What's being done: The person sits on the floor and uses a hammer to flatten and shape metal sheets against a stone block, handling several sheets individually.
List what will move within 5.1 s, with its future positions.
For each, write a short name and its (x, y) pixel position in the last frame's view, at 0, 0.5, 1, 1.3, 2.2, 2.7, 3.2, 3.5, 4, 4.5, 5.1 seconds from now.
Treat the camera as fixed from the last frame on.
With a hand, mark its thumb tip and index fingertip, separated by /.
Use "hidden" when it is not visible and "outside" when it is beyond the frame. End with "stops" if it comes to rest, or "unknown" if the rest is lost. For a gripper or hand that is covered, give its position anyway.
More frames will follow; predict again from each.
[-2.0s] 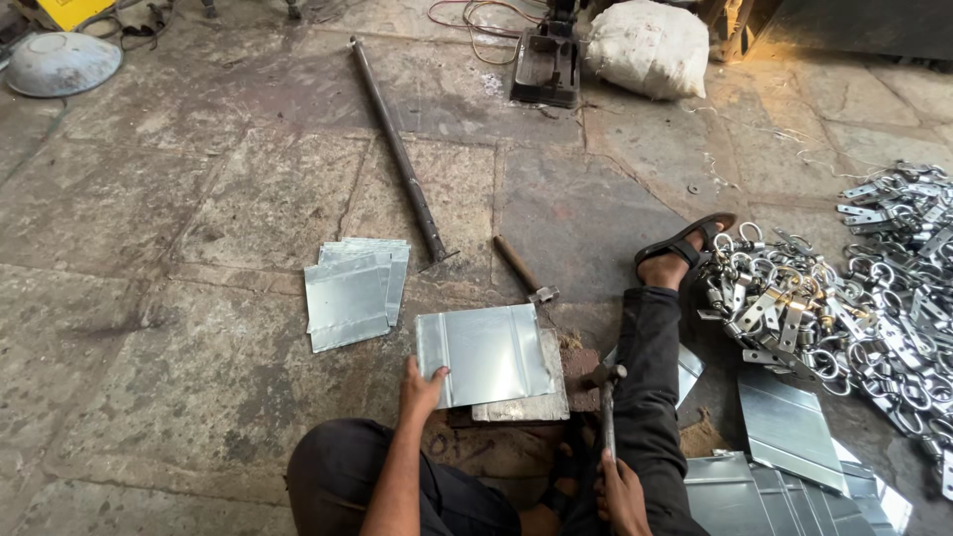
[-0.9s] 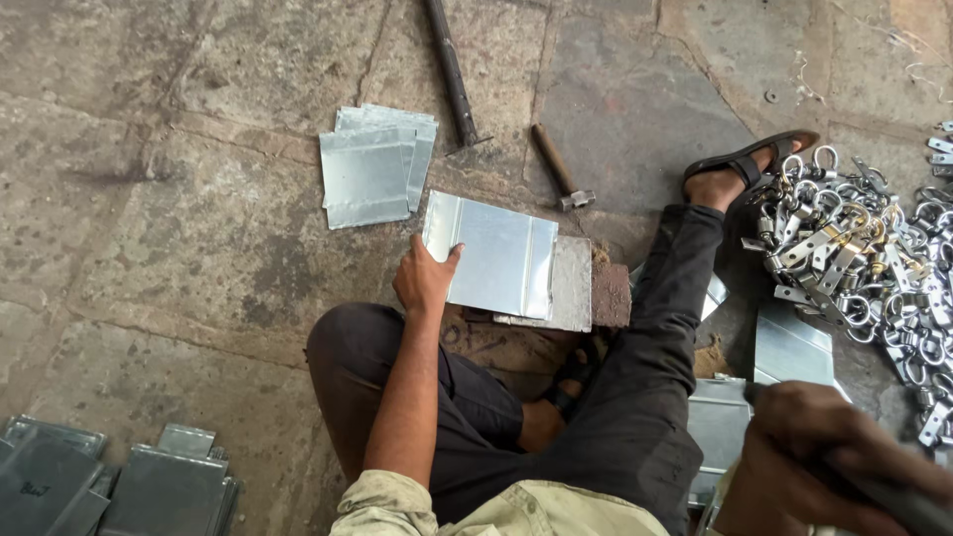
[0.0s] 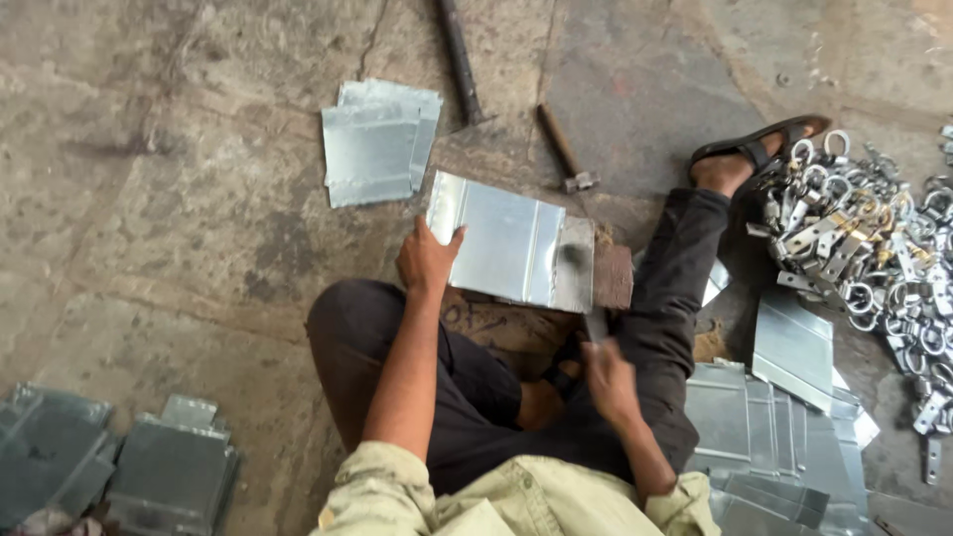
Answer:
ribbed galvanized metal sheet: (494, 240) (487, 241) (486, 250) (489, 249) (489, 256) (491, 257) (490, 260) (490, 266) (489, 262) (488, 258) (485, 246)
ball-peen hammer with dark handle: (591, 310) (897, 421) (808, 295) (663, 281) (627, 262) (596, 286) (654, 263) (633, 256) (700, 251) (636, 232) (646, 250)
left hand: (461, 230)/(415, 219) (457, 234)/(411, 224) (455, 242)/(411, 231) (458, 244)/(413, 231) (461, 248)/(414, 234) (463, 252)/(418, 240) (461, 258)/(417, 248) (464, 266)/(415, 247) (463, 270)/(411, 248) (469, 276)/(410, 234) (471, 271)/(406, 233)
right hand: (601, 346)/(601, 346) (797, 389)/(768, 341) (765, 345)/(741, 321) (662, 343)/(651, 319) (639, 306)/(625, 325) (628, 308)/(618, 325) (643, 296)/(633, 303) (634, 299)/(618, 320) (672, 302)/(648, 317) (647, 287)/(627, 306) (643, 306)/(632, 316)

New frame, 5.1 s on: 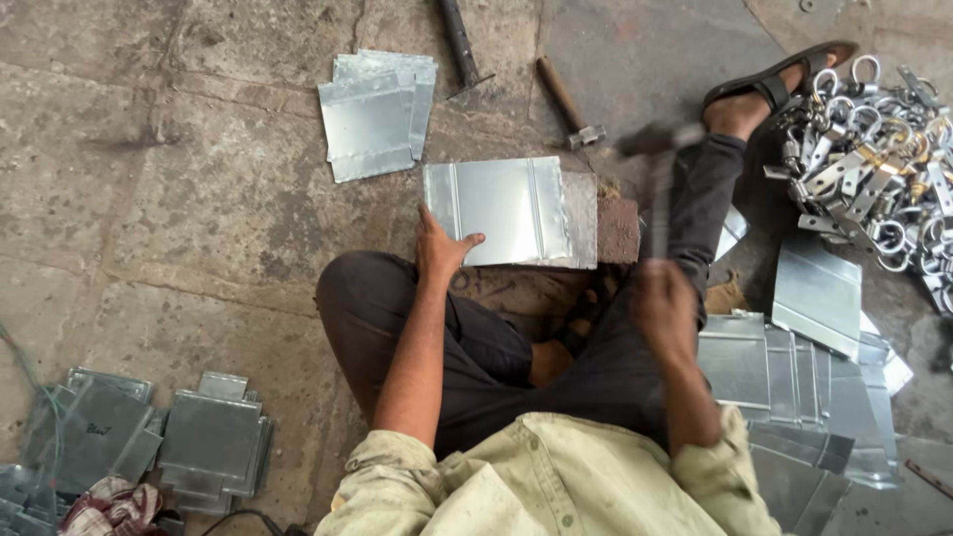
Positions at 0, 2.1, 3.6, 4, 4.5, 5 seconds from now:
ribbed galvanized metal sheet: (496, 211) (503, 205) (515, 214) (515, 207) (524, 215) (535, 204)
ball-peen hammer with dark handle: (660, 208) (688, 274) (633, 289) (626, 280) (613, 288) (613, 290)
left hand: (482, 238)/(416, 203) (483, 238)/(436, 218) (538, 273)/(546, 262) (548, 268)/(543, 246) (507, 219)/(473, 215) (512, 211)/(482, 204)
right hand: (655, 267)/(645, 278) (655, 345)/(656, 330) (634, 322)/(627, 343) (627, 315)/(619, 338) (604, 330)/(608, 323) (612, 321)/(607, 339)

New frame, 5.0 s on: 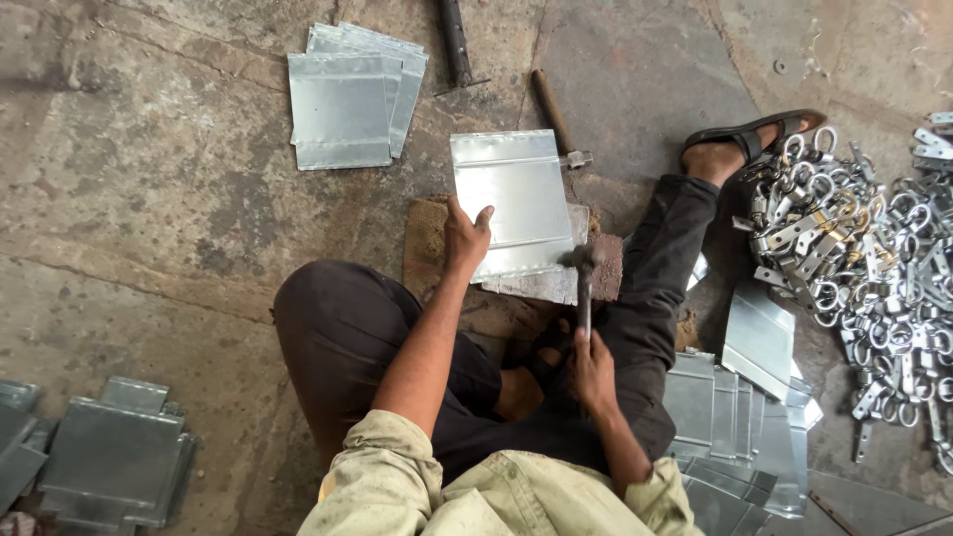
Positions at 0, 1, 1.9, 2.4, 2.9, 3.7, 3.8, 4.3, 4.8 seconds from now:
ribbed galvanized metal sheet: (514, 204) (518, 196) (522, 198) (523, 205) (521, 199) (508, 198) (510, 201) (475, 210) (487, 235)
ball-peen hammer with dark handle: (585, 301) (599, 297) (591, 309) (566, 303) (542, 299) (554, 297) (553, 296) (612, 304) (608, 296)
left hand: (490, 208)/(458, 195) (495, 204)/(460, 193) (499, 203)/(465, 193) (498, 200)/(462, 188) (495, 201)/(468, 190) (474, 201)/(450, 192) (469, 204)/(438, 192) (440, 198)/(428, 188) (533, 205)/(532, 167)
right hand: (582, 331)/(573, 348) (590, 333)/(583, 348) (578, 343)/(575, 347) (564, 339)/(561, 352) (555, 335)/(555, 346) (560, 333)/(561, 341) (560, 326)/(558, 335) (613, 333)/(594, 348) (606, 323)/(591, 339)

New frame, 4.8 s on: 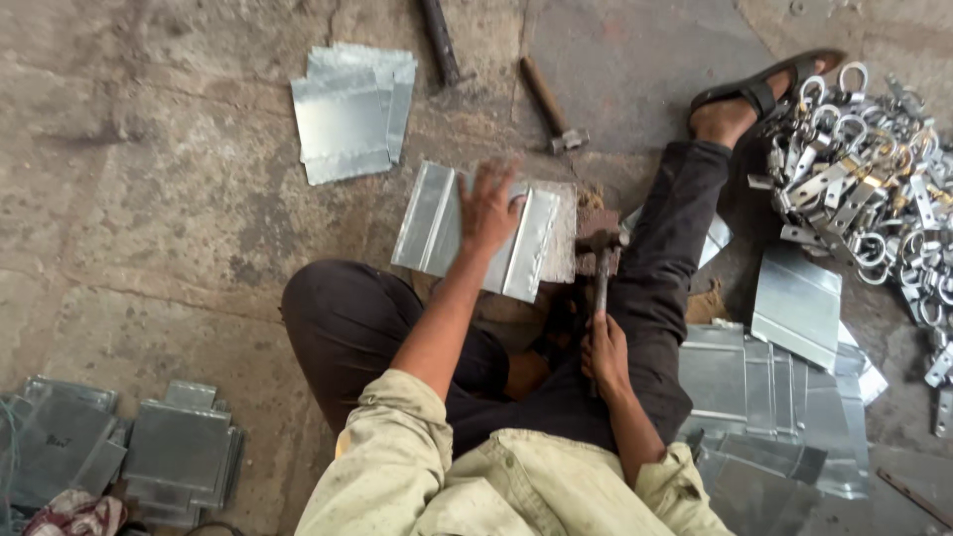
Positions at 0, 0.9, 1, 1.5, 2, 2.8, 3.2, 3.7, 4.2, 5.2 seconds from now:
ribbed galvanized metal sheet: (475, 231) (476, 223) (476, 224) (481, 225) (483, 219) (473, 220) (478, 219) (474, 215) (484, 216) (499, 202)
ball-peen hammer with dark handle: (602, 281) (581, 256) (573, 258) (588, 276) (592, 272) (568, 286) (587, 291) (584, 290) (591, 296) (576, 287)
left hand: (519, 197)/(513, 159) (517, 198)/(520, 169) (516, 196)/(518, 166) (517, 198)/(518, 170) (518, 190)/(515, 161) (513, 192)/(509, 163) (508, 190)/(501, 164) (513, 184)/(508, 156) (509, 236)/(503, 203) (475, 220)/(419, 202)
right hand: (601, 309)/(588, 327) (585, 283)/(584, 292) (583, 286)/(585, 298) (583, 300)/(583, 307) (584, 314)/(584, 318) (579, 319)/(581, 331) (590, 326)/(587, 344) (590, 320)/(586, 335) (590, 323)/(583, 341) (578, 320)/(572, 333)

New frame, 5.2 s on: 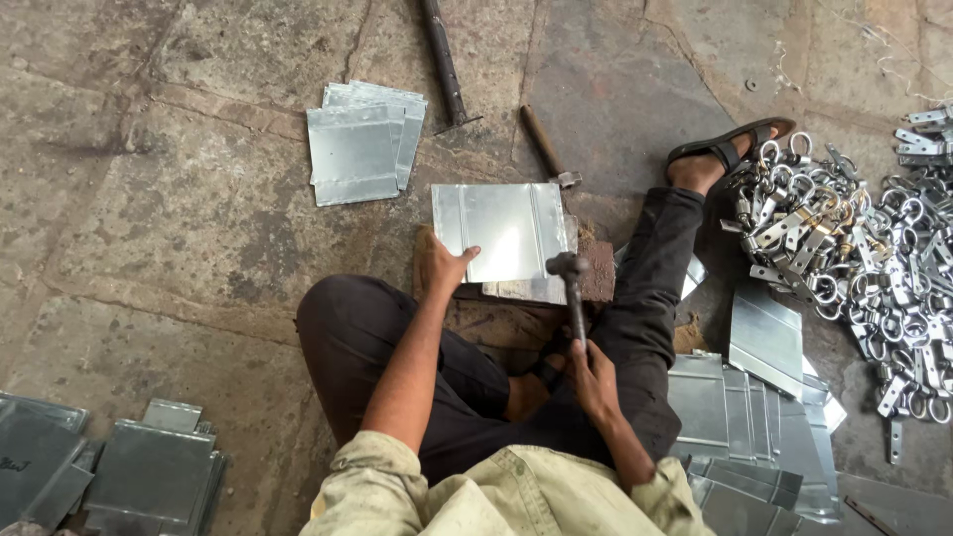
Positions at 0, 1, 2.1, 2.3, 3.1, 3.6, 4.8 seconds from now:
ball-peen hammer with dark handle: (575, 310) (843, 367) (612, 288) (784, 322) (857, 375) (680, 255) (579, 289)
right hand: (578, 340)/(571, 354) (804, 383)/(764, 361) (610, 333)/(610, 338) (754, 345)/(734, 322) (790, 389)/(735, 347) (689, 318)/(664, 336) (609, 317)/(598, 333)

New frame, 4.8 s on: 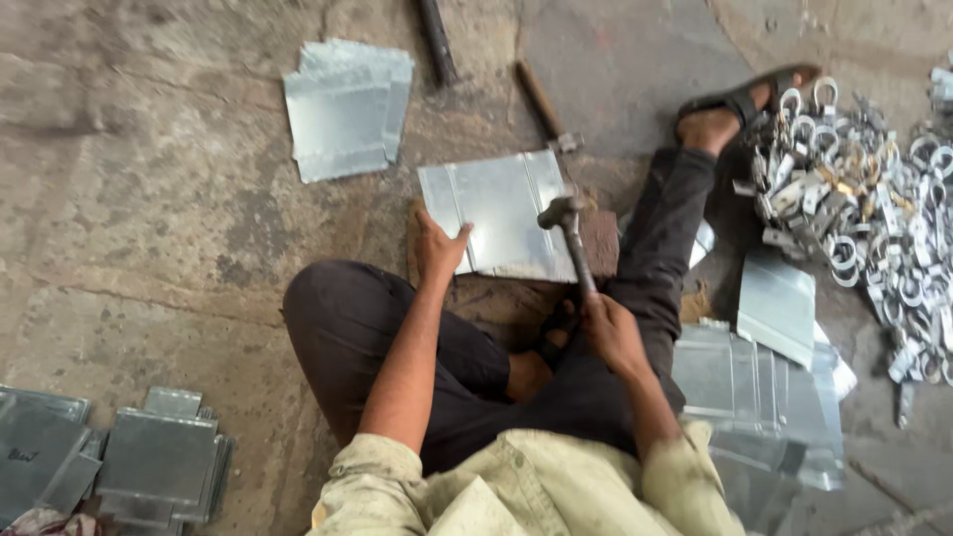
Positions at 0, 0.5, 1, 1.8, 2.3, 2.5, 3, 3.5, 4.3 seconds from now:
ribbed galvanized metal sheet: (499, 213) (493, 218) (497, 220) (504, 228) (496, 227) (498, 226) (490, 232) (498, 227) (502, 232)
ball-peen hammer with dark handle: (578, 259) (708, 319) (878, 354) (823, 366) (791, 244) (848, 337) (602, 239) (559, 276) (623, 261)
left hand: (470, 220)/(417, 200) (466, 232)/(417, 215) (468, 233)/(419, 216) (475, 235)/(414, 218) (470, 234)/(412, 215) (471, 235)/(416, 218) (482, 236)/(432, 215) (478, 229)/(423, 216) (473, 229)/(419, 212)
right hand: (609, 290)/(597, 305) (681, 321)/(654, 304) (834, 371)/(776, 329) (731, 350)/(711, 302) (758, 295)/(713, 300) (738, 338)/(712, 300) (610, 280)/(608, 291) (563, 313)/(569, 314) (624, 307)/(619, 298)

